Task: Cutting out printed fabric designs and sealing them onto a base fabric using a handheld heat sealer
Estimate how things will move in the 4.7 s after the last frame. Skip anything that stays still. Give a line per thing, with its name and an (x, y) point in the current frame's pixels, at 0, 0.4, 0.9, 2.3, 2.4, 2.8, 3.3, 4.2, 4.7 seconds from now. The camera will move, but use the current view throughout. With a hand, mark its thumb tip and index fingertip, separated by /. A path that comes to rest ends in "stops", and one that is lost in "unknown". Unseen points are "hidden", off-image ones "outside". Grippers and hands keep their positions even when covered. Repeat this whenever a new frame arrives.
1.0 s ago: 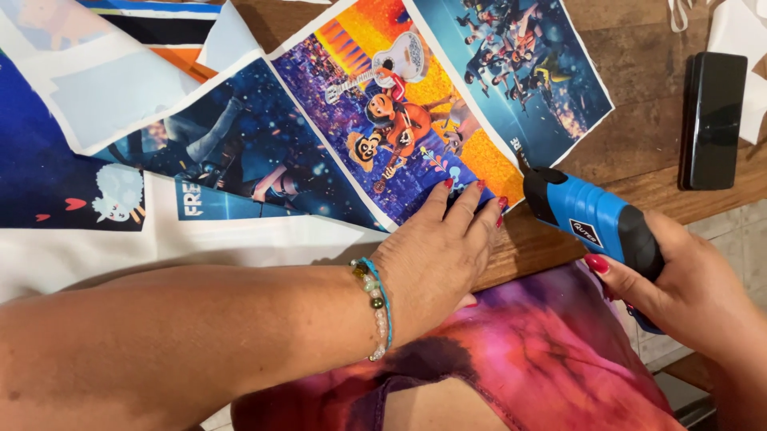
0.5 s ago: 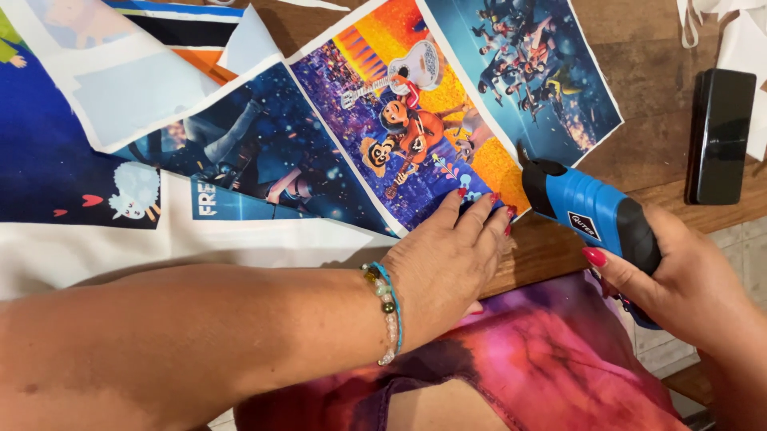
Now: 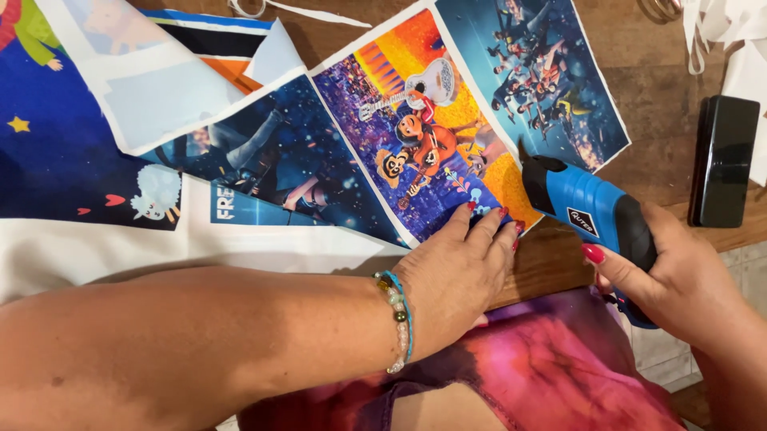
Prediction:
blue and black handheld electric cutter: (594, 212) (584, 196) (574, 175) (551, 123) (549, 116) (539, 99) (533, 87) (507, 50) (562, 75)
left hand: (489, 324)/(517, 247) (491, 320)/(516, 247) (491, 319)/(517, 247) (493, 311)/(521, 253) (496, 305)/(520, 253) (496, 291)/(521, 240) (494, 294)/(519, 244) (497, 292)/(521, 240) (493, 317)/(518, 254)
right hand: (596, 253)/(612, 229) (588, 238)/(606, 221) (576, 214)/(598, 212) (550, 158)/(565, 160) (551, 152)/(567, 157) (537, 136)/(549, 138) (530, 121)/(548, 131) (504, 86)/(519, 95) (565, 107)/(544, 63)

